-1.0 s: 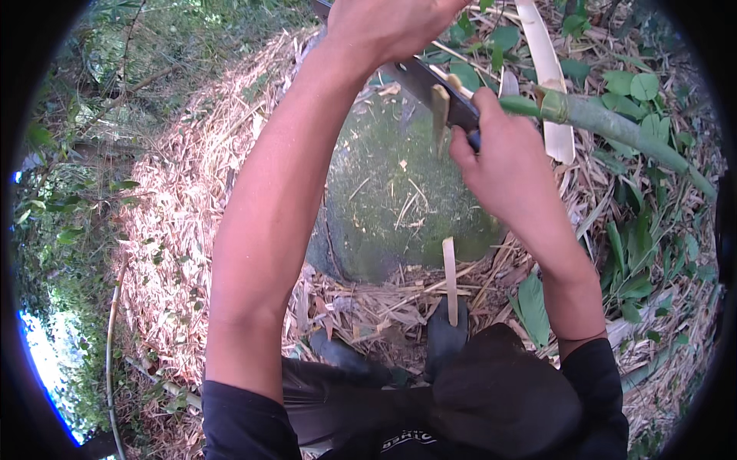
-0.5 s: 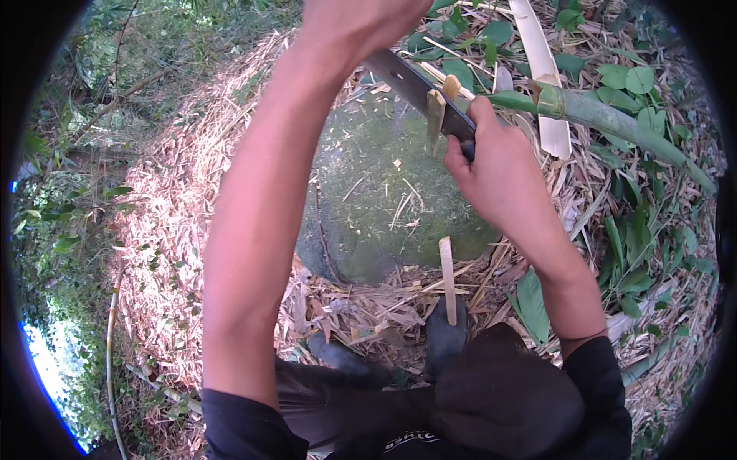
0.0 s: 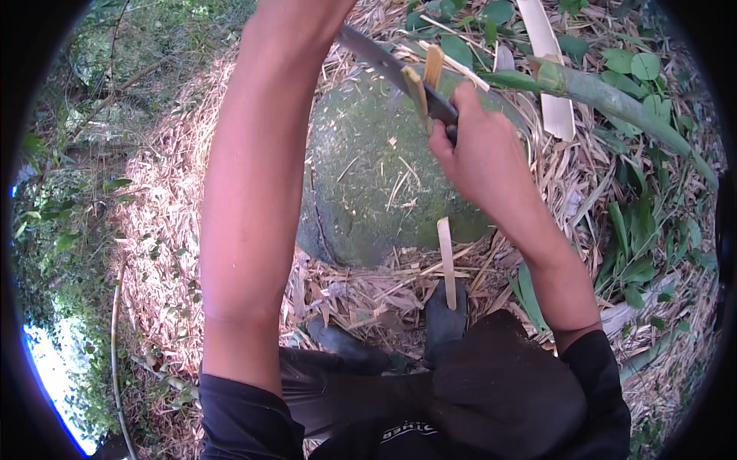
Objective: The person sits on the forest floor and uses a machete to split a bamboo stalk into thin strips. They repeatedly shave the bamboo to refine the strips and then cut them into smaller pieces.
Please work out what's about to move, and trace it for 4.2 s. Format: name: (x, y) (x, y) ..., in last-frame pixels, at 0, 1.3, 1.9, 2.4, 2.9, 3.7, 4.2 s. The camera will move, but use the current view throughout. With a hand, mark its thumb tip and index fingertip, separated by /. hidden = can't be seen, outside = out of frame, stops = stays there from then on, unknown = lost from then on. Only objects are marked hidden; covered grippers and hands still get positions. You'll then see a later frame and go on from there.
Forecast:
machete with dark blade: (397, 74) (452, 86) (439, 110) (431, 108) (416, 139) (421, 125) (420, 124)
short split bamboo strip: (421, 90) (510, 122) (498, 153) (499, 181) (478, 188) (484, 185) (460, 171)
right hand: (441, 126)/(460, 115) (486, 164)/(498, 149) (482, 175)/(488, 155) (478, 185)/(482, 157) (473, 189)/(487, 173) (476, 179)/(490, 169) (474, 179)/(491, 170)

